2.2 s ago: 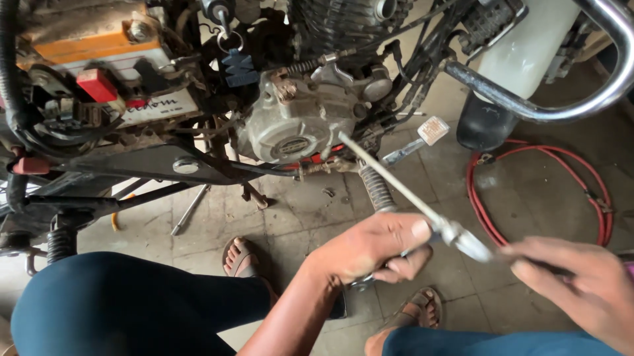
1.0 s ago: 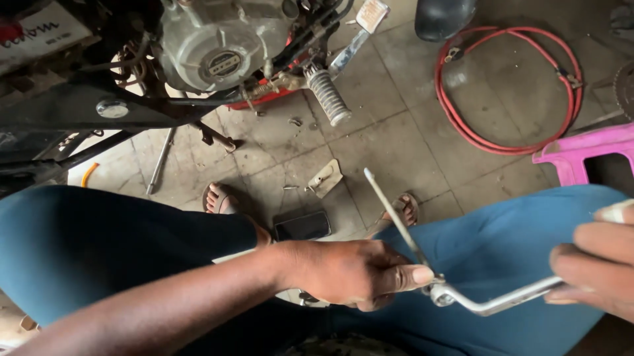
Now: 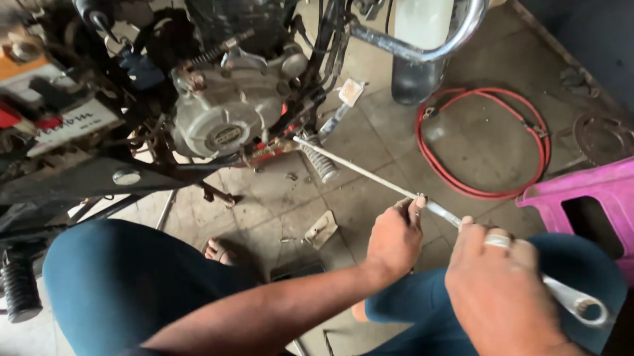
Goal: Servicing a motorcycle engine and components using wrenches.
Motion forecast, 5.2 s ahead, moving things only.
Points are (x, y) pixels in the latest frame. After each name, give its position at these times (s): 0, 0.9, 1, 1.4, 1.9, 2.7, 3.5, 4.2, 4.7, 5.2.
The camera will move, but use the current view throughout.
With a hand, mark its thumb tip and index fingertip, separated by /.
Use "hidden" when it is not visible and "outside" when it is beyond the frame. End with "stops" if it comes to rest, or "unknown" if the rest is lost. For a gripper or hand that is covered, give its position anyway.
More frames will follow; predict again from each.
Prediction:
long steel bolt with nut: (361, 171) (411, 131) (413, 132) (420, 136) (421, 137) (447, 143) (379, 191) (363, 207) (374, 217) (285, 237)
offset ring spanner: (510, 257) (459, 228) (458, 232) (457, 239) (464, 238) (503, 254) (479, 259) (503, 254) (515, 260) (435, 246)
open-ended wrench: hidden hidden hidden hidden hidden (397, 138) (358, 205) (349, 213) (347, 223) (292, 231)
left hand: (423, 200)/(421, 209) (459, 171)/(473, 166) (462, 172)/(475, 165) (463, 176)/(477, 170) (467, 173)/(483, 180) (445, 142)/(467, 85) (387, 217)/(399, 189) (405, 220)/(373, 220) (414, 221)/(399, 238) (336, 228)/(325, 225)
right hand: (474, 258)/(478, 219) (440, 237)/(439, 228) (441, 238)/(439, 231) (438, 247)/(436, 240) (458, 245)/(450, 258) (512, 264)/(481, 264) (479, 265)/(460, 267) (499, 255)/(479, 242) (502, 257)/(491, 233) (431, 257)/(423, 255)

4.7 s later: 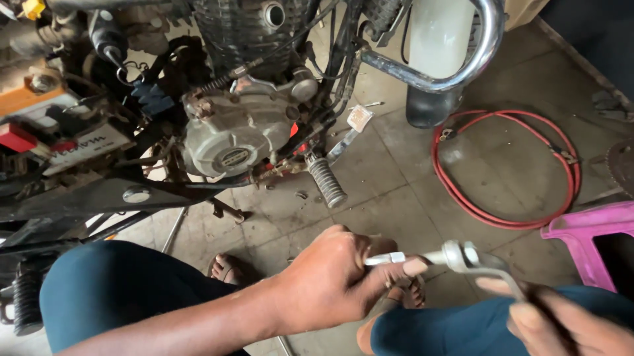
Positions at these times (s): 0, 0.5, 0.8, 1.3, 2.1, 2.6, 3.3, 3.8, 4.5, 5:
long steel bolt with nut: (374, 259) (286, 271) (245, 282) (211, 276) (204, 280) (192, 289) (247, 276) (285, 244) (362, 240) (326, 239)
offset ring spanner: (525, 305) (442, 278) (387, 282) (344, 282) (310, 252) (319, 278) (378, 267) (492, 259) (458, 318) (520, 341)
open-ended wrench: (347, 264) (293, 266) (266, 273) (229, 277) (211, 284) (219, 273) (290, 247) (292, 237) (383, 284) (477, 271)
left hand: (414, 270)/(399, 282) (336, 266)/(326, 260) (291, 265)/(282, 260) (264, 267)/(242, 259) (250, 271)/(233, 266) (246, 264)/(229, 267) (306, 248)/(294, 249) (324, 234)/(319, 240) (364, 184)/(390, 201) (372, 229)/(366, 225)
right hand: (510, 300)/(500, 273) (437, 289)/(429, 285) (387, 290)/(386, 297) (335, 285)/(338, 292) (292, 240)/(295, 239) (307, 281)/(317, 285) (370, 265)/(379, 264) (467, 267)/(460, 254) (411, 319)/(400, 320) (520, 318)/(515, 290)

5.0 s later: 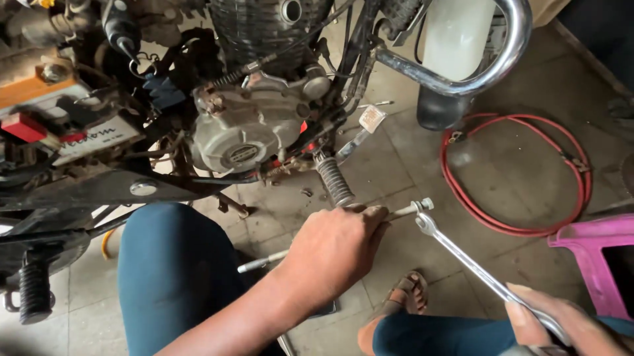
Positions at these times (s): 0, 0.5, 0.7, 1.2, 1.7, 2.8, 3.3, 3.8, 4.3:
long steel bolt with nut: (337, 236) (327, 242) (331, 248) (338, 283) (353, 310) (348, 321) (362, 326) (345, 336) (342, 333)
offset ring spanner: (530, 351) (494, 346) outside (501, 328) (462, 282) hidden (499, 295) (466, 297) (419, 324)
open-ended wrench: (487, 277) (464, 273) (449, 277) (446, 269) (429, 267) hidden (427, 282) (409, 287) (373, 254)
left hand: (384, 228)/(378, 224) (376, 232)/(362, 234) (380, 228)/(366, 230) (389, 202)/(390, 237) (379, 231)/(378, 255) (355, 250)/(357, 267) (379, 257)/(376, 276) (373, 267)/(369, 288) (358, 266)/(367, 290)
right hand: (530, 327)/(526, 298) (485, 296)/(493, 280) (462, 306)/(471, 282) (477, 300)/(472, 269) (457, 292)/(455, 261) unknown

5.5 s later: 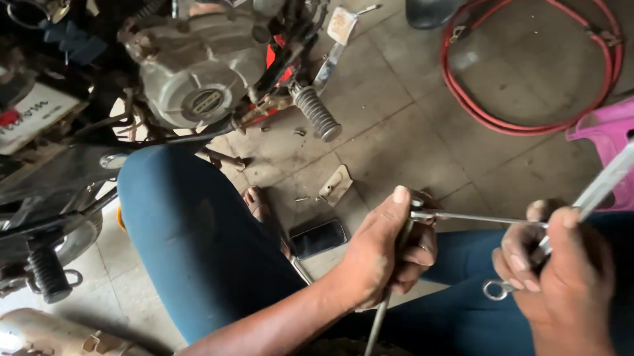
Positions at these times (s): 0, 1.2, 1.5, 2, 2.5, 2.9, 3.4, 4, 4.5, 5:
long steel bolt with nut: (388, 285) (438, 292) (435, 291) (426, 289) (391, 284) (370, 289) (366, 289) (364, 288) (381, 287) (383, 288)
offset ring spanner: (570, 220) (477, 196) (555, 211) (580, 279) (576, 255) (515, 226) (482, 264) (429, 269) (537, 233) (502, 222)
open-ended wrench: (480, 219) (461, 241) (495, 250) (509, 267) (487, 241) (445, 234) (425, 228) (403, 209) (453, 215) (446, 228)
left hand: (394, 183)/(433, 221) (467, 330)/(464, 330) (472, 312)/(456, 314) (470, 297)/(426, 302) (443, 220)/(448, 213) (400, 205)/(404, 223) (379, 204)/(380, 234) (376, 205)/(385, 227) (397, 201)/(418, 228) (383, 192)/(429, 229)
right hand: (578, 215)/(538, 219) (462, 198)/(454, 215) (522, 214)/(512, 228) (565, 250)/(546, 282) (543, 227)/(539, 265) (516, 218)/(484, 217) (443, 293)/(447, 293) (429, 284)/(430, 282) (526, 217)/(493, 215) (481, 220)/(477, 225)

